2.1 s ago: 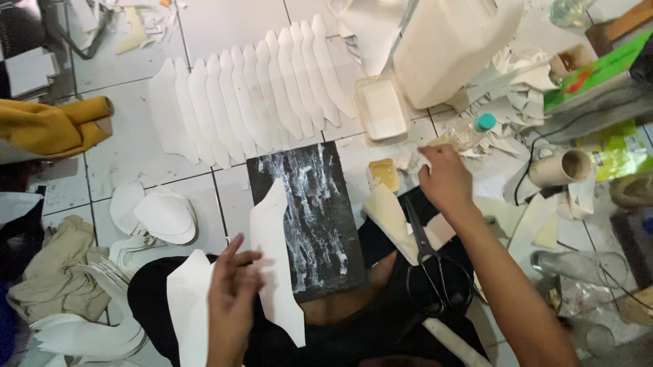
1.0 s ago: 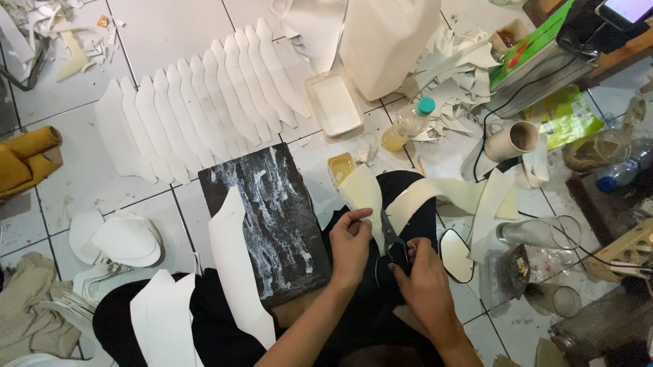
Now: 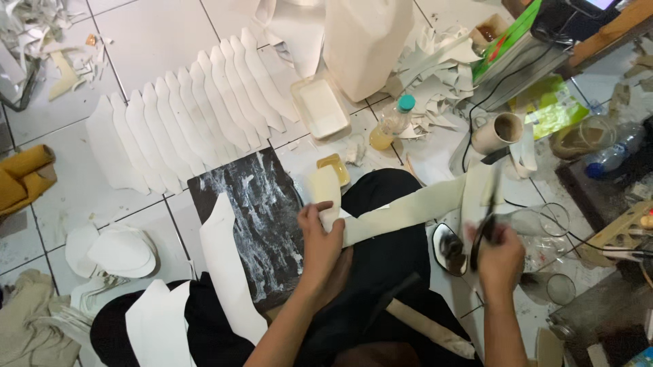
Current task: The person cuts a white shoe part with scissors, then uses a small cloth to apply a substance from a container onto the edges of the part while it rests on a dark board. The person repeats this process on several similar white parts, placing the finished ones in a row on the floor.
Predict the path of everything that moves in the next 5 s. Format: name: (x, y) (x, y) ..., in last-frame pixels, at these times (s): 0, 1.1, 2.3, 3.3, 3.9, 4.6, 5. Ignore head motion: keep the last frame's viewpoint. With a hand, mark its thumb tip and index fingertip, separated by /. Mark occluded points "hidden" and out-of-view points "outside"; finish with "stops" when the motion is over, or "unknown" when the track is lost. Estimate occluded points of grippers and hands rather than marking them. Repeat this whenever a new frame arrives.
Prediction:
black scissors: (488, 222) (554, 230) (506, 200) (463, 309) (489, 245) (388, 216) (389, 214)
long cream foam strip: (408, 209) (415, 187) (376, 139) (374, 148) (388, 148) stops
narrow white strip: hidden (493, 185) (410, 258) (357, 251) (377, 268) (326, 272) (338, 253)
wide white scrap strip: (475, 199) (477, 211) (393, 285) (314, 272) (330, 292) (328, 303) (329, 266)
left hand: (341, 222)/(331, 205) (423, 227)/(423, 209) (447, 226)/(461, 211) (398, 246)/(403, 242) (415, 245)/(415, 249) (333, 259)/(333, 238) (319, 250)/(329, 246)
right hand: (467, 226)/(486, 233) (498, 227)/(519, 231) (459, 223)/(487, 202) (494, 331)/(442, 325) (514, 256)/(474, 269) (341, 241)/(372, 226) (352, 244)/(374, 234)

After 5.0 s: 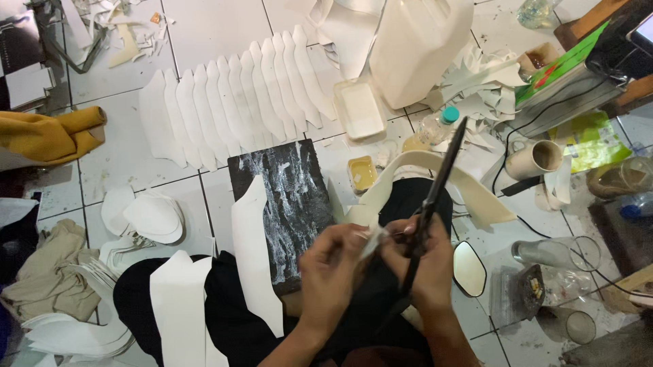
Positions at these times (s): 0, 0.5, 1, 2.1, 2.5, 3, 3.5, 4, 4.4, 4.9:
black scissors: (426, 214) (539, 200) (439, 211) (376, 299) (416, 311) (422, 240) (407, 247) (412, 246) stops
narrow white strip: (373, 243) (454, 195) stops
wide white scrap strip: (362, 255) (271, 189) (400, 224) (376, 221) (418, 249) (365, 248) (365, 248) (344, 268) (280, 293) (280, 293)
small cream foam pad: hidden hidden hidden (307, 275) (345, 291) (314, 273) (354, 312) (288, 253) (311, 246) (287, 258)
left hand: (359, 235)/(366, 234) (229, 191)/(247, 177) (292, 264)/(306, 274) (322, 278)/(349, 232) (358, 299)/(390, 258) (323, 264)/(330, 246) (365, 309)/(381, 275) (273, 235)/(266, 225) (247, 246)/(251, 221) (280, 248)/(291, 235)
right hand: (383, 239)/(407, 233) (511, 216)/(531, 208) (374, 236)/(385, 225) (379, 332)/(371, 284) (427, 347)/(427, 324) (432, 258)/(439, 250) (421, 262)/(432, 238) (352, 293)/(338, 254) (330, 248)/(317, 252) (308, 279)/(312, 274)

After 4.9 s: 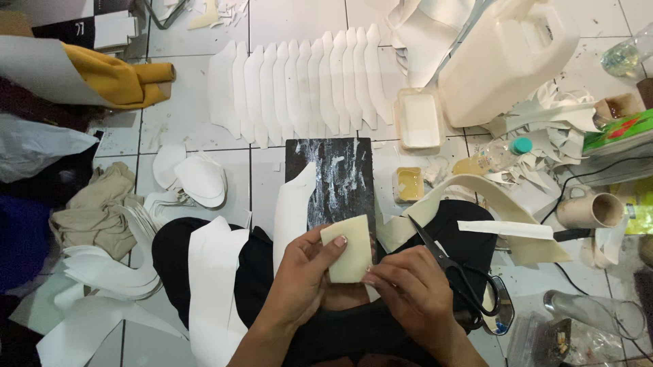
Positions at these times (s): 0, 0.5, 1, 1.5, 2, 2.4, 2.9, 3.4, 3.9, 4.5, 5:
small cream foam pad: (347, 250) (362, 254) (355, 253) (362, 258) (369, 270) (368, 265) (356, 255) (430, 128) (420, 124) (422, 127) (386, 124)
white curved shoe part: (291, 224) (291, 224) (291, 224) (291, 224) (291, 224) (291, 224) (291, 224) (289, 228) (290, 202) (284, 190) (276, 200)
left hand: (343, 238)/(351, 228) (358, 270)/(369, 234) (357, 262)/(366, 239) (370, 264)/(376, 251) (354, 268)/(359, 264) (360, 260)/(357, 258) (348, 256)/(352, 251) (294, 211)/(269, 200) (292, 220)/(288, 212) (290, 212)/(285, 178) (292, 204)/(296, 179)
right hand: (366, 276)/(371, 272) (371, 269)/(373, 259) (384, 283)/(363, 273) (377, 261)/(385, 257) (384, 269)/(377, 259) (378, 261)/(383, 257) (353, 266)/(361, 252) (432, 130)/(434, 122) (418, 124)/(420, 124) (423, 127)/(424, 125) (384, 129)/(389, 119)

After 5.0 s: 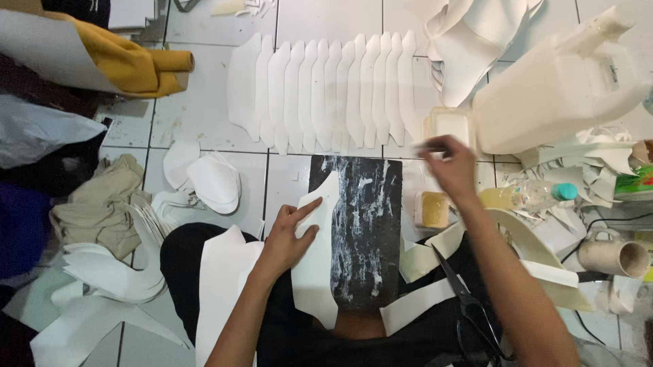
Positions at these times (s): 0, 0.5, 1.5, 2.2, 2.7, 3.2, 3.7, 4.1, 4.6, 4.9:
small cream foam pad: (421, 150) (332, 180) (336, 177) (363, 168) (450, 153) (453, 167) (336, 195) (331, 204) stops
left hand: (313, 228)/(320, 201) (312, 228)/(319, 197) (313, 232)/(319, 194) (315, 230)/(321, 191) (321, 231)/(327, 188) (316, 228)/(319, 190) (316, 230)/(318, 193) (315, 228)/(317, 192) (319, 240)/(319, 194) (320, 246)/(321, 194)
right hand: (419, 155)/(425, 145) (333, 184)/(333, 177) (335, 181)/(337, 176) (366, 172)/(363, 163) (451, 153)/(453, 151) (456, 168)/(456, 164) (338, 197)/(341, 189) (328, 211)/(330, 205) (330, 205)/(334, 200) (328, 210)/(331, 211)

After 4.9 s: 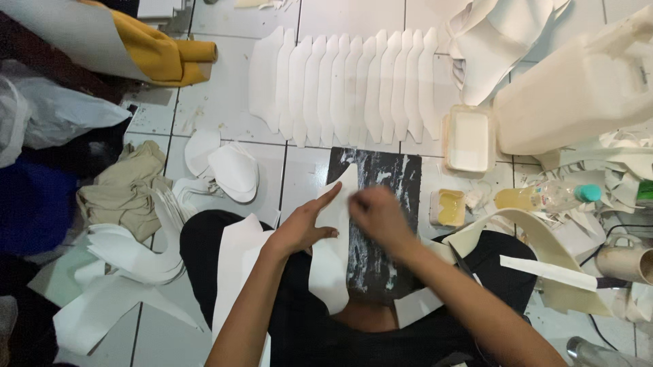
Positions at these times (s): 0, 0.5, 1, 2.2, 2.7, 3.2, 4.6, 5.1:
small cream foam pad: (352, 199) (352, 172) (432, 155) (473, 158) (342, 198) (342, 195) (344, 277) (341, 278)
white curved shoe part: (331, 241) (331, 245) (329, 242) (331, 209) (327, 212) stops
left hand: (341, 238)/(342, 187) (341, 241)/(343, 188) (342, 231)/(321, 197) (332, 225)/(310, 186) (325, 250)/(325, 216) (325, 256)/(325, 215) stops
right hand: (348, 204)/(350, 205) (354, 179)/(354, 178) (432, 163)/(435, 153) (473, 158)/(478, 153) (346, 200)/(343, 196) (346, 196)/(345, 191) (343, 287)/(342, 284) (343, 289)/(342, 287)

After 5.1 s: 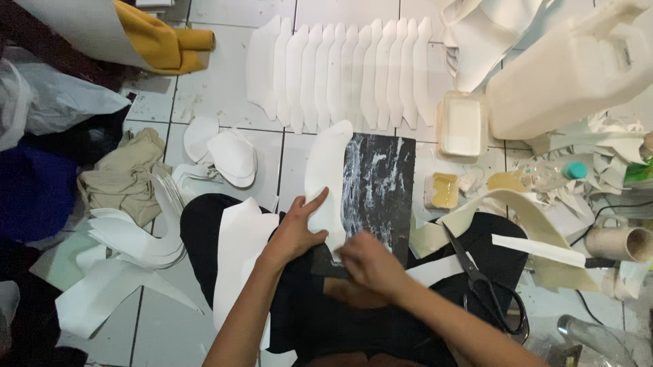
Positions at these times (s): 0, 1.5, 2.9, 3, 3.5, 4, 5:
small cream foam pad: (340, 251) (342, 202) (342, 254) (339, 265) (340, 233) (336, 255) (419, 227)
white curved shoe part: (324, 191) (326, 190) (326, 191) (326, 190) (326, 190) (327, 189) outside
left hand: (324, 231)/(326, 188) (326, 234)/(328, 190) (326, 232)/(326, 187) (328, 231)/(327, 187) (326, 234)/(329, 191) (328, 233)/(328, 187) (219, 3)/outside
right hand: (342, 261)/(340, 260) (344, 208)/(343, 205) (343, 290)/(346, 263) (346, 277)/(344, 272) (342, 238)/(340, 235) (347, 269)/(341, 266) (428, 230)/(426, 229)

